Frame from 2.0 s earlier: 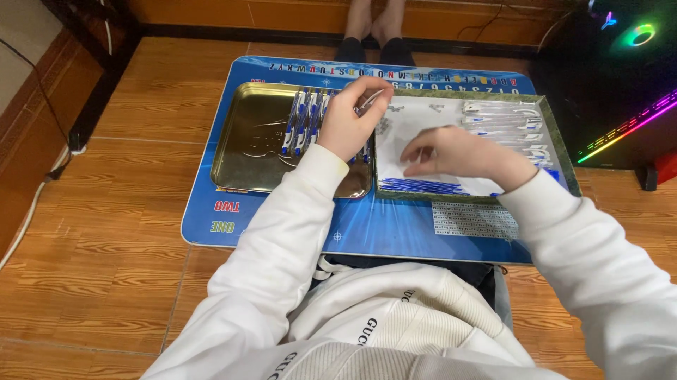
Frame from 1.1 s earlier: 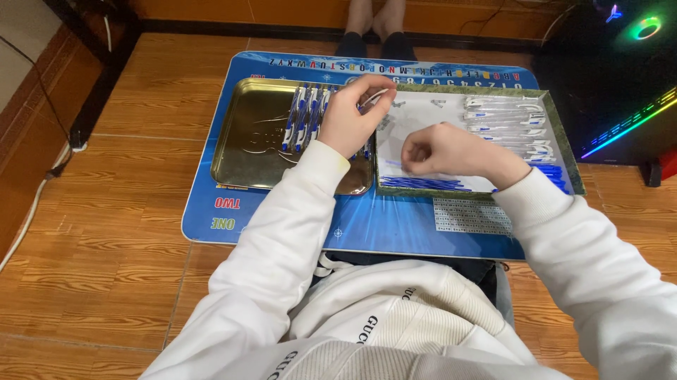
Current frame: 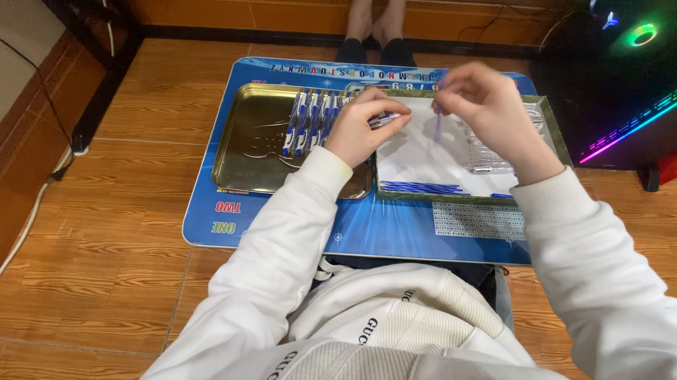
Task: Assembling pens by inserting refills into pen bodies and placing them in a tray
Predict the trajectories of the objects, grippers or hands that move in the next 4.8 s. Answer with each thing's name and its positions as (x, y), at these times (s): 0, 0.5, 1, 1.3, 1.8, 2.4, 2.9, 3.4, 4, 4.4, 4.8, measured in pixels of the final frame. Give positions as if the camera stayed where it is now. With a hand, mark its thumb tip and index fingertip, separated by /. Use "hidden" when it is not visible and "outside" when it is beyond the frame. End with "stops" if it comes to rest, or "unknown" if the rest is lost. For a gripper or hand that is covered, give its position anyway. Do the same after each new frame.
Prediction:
clear pen body with white clip: (381, 121) (380, 120) (382, 117) (380, 118) (382, 118) (393, 120) (432, 131) (429, 134) (423, 143) hidden hidden
thin blue ink refill: (439, 114) (453, 85) (408, 109) (390, 113) (391, 113) (399, 117) hidden hidden hidden hidden hidden
blue plastic pen plunger: hidden hidden hidden hidden hidden (530, 177) (484, 115) (481, 119) (468, 134) (450, 131) hidden
left hand: (406, 121)/(407, 114) (405, 118)/(403, 112) (406, 114)/(407, 105) (406, 116)/(403, 109) (407, 116)/(403, 110) (418, 119)/(413, 117) (460, 132)/(464, 124) (456, 138)/(462, 131) (446, 151)/(455, 143) (447, 132)/(453, 128) (366, 84)/(367, 46)
right hand: (440, 100)/(441, 87) (474, 73)/(483, 62) (432, 120)/(430, 91) (497, 169)/(498, 163) (516, 189)/(528, 186) (533, 171)/(532, 169) (514, 97)/(501, 100) (508, 105)/(492, 104) (490, 133)/(486, 120) (452, 137)/(450, 128) (484, 126)/(469, 119)

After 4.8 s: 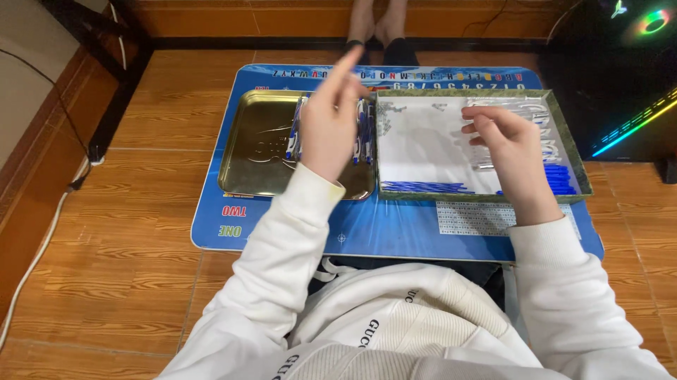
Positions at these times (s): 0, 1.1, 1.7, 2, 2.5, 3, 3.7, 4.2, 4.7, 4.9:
clear pen body with white clip: hidden (268, 108) (269, 112) (277, 110) (288, 110) stops
left hand: (355, 84)/(354, 46) (267, 114)/(265, 105) (268, 119)/(266, 113) (276, 119)/(275, 117) (289, 114)/(288, 112) (285, 111)/(287, 111) stops
right hand: (478, 121)/(464, 114) (476, 125)/(464, 124) (479, 126)/(465, 121) (506, 124)/(494, 120) (519, 112)/(516, 93) (490, 120)/(494, 109) (489, 118)/(493, 107) (486, 130)/(492, 123) (491, 141)/(490, 133) (489, 141)/(493, 131)

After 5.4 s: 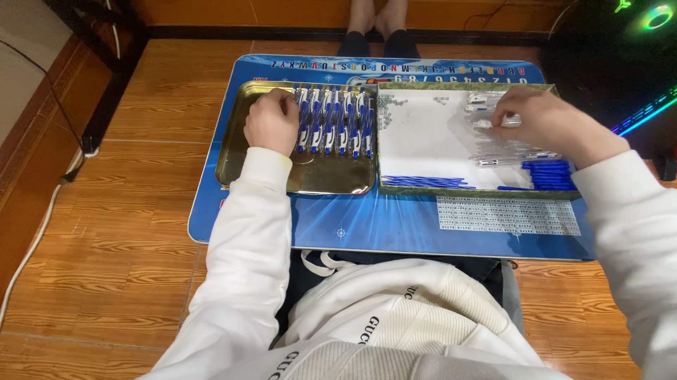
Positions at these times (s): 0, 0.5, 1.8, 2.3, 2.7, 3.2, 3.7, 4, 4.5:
clear pen body with white clip: (504, 126) (501, 150) (365, 86) (361, 91) (360, 93) (358, 92) (357, 95) (365, 93) (372, 92)
left hand: (287, 102)/(289, 102) (287, 94)/(290, 90) (362, 95)/(364, 91) (359, 100)/(361, 94) (358, 101)/(359, 96) (354, 103)/(354, 92) (355, 106)/(356, 96) (364, 104)/(363, 93) (371, 101)/(371, 88)
right hand: (497, 134)/(503, 127) (500, 161)/(497, 148) (489, 1)/outside unknown

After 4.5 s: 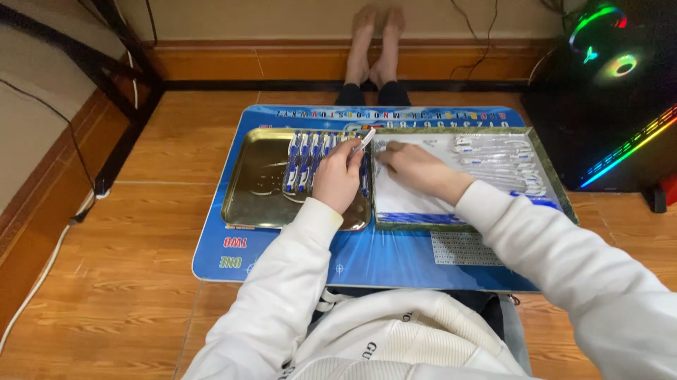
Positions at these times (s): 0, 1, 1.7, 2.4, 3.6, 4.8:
clear pen body with white clip: (362, 145) (376, 163) (366, 160) (375, 184) (370, 174) (381, 178)
thin blue ink refill: hidden hidden (414, 219) (413, 179) (378, 168) (386, 175)
left hand: (361, 153)/(361, 141) (391, 165)/(395, 147) (378, 160)/(382, 142) (394, 185)/(396, 179) (391, 171)/(390, 163) (404, 178)/(404, 168)
right hand: (387, 167)/(381, 166) (398, 146)/(397, 143) (405, 223)/(407, 218) (432, 179)/(425, 180) (491, 214)/(492, 207) (489, 176)/(490, 163)

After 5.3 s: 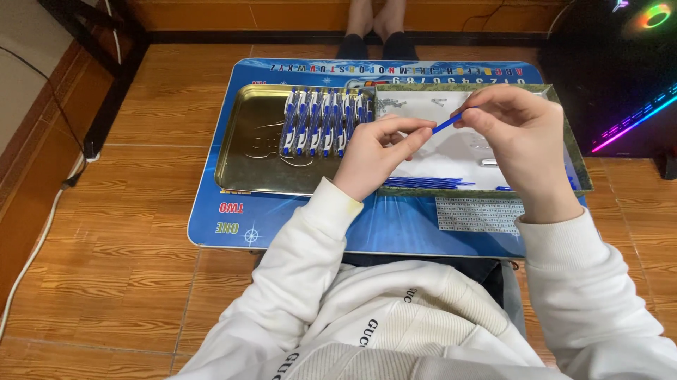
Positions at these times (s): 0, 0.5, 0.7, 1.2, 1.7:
clear pen body with white clip: (400, 138) (403, 140) (403, 139) (405, 133) (414, 131)
blue plastic pen plunger: (449, 122) (443, 126) (442, 125) (434, 124) (443, 123)
right hand: (465, 119)/(469, 104) (454, 125)/(463, 114) (456, 112)/(462, 105) (440, 112)/(450, 113) (453, 112)/(455, 113)

